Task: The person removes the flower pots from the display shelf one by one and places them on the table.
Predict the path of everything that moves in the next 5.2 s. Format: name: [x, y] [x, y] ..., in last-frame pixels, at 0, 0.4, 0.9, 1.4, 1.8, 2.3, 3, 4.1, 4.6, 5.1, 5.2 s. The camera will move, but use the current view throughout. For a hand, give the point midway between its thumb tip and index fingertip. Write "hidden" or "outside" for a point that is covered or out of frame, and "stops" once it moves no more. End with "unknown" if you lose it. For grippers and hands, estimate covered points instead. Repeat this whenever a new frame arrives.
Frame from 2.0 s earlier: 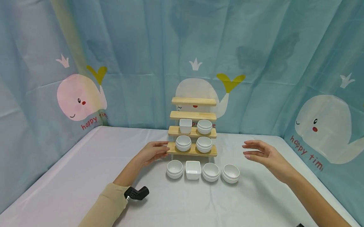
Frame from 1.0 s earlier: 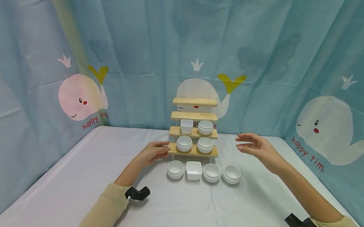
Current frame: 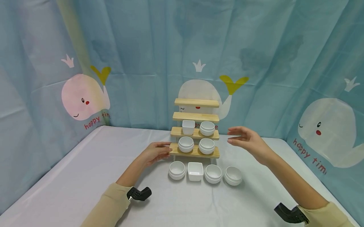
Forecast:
right hand: [226, 136] [220, 133] [214, 128] [208, 124] [205, 122] [202, 120] [197, 119] [190, 118] [188, 119] [186, 122] [186, 123]

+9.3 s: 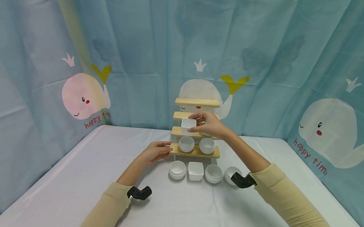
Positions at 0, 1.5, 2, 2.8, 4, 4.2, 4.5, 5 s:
white square flower pot: [189, 127] [186, 144] [185, 150] [181, 160] [179, 173] [178, 176] [177, 178] [176, 183]
right hand: [185, 125] [183, 143] [182, 149] [177, 159] [175, 174] [175, 176] [174, 178] [172, 183]

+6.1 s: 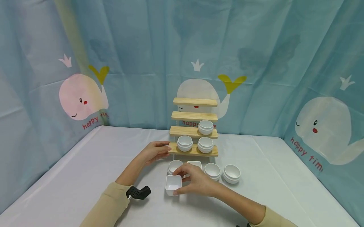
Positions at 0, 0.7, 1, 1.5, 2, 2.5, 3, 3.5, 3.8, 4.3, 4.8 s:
right hand: [170, 187] [169, 188] [170, 189] [170, 188] [173, 182] [175, 177] [178, 172] [181, 167] [183, 164] [189, 156] [194, 150]

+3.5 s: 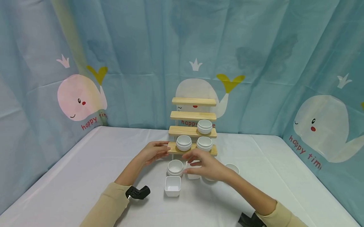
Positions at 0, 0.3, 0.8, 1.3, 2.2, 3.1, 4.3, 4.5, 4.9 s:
right hand: [180, 167] [182, 163] [188, 156] [193, 149] [201, 141] [208, 134] [210, 131] [209, 129] [208, 126]

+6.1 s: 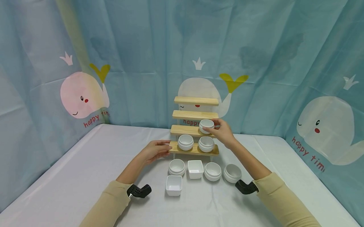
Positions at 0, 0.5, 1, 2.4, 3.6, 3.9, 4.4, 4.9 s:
white round flower pot: [206, 126] [207, 126] [208, 125] [211, 130] [210, 135] [211, 138] [209, 143] [209, 149]
right hand: [205, 124] [205, 124] [206, 123] [209, 127] [208, 133] [209, 135] [206, 142] [205, 147]

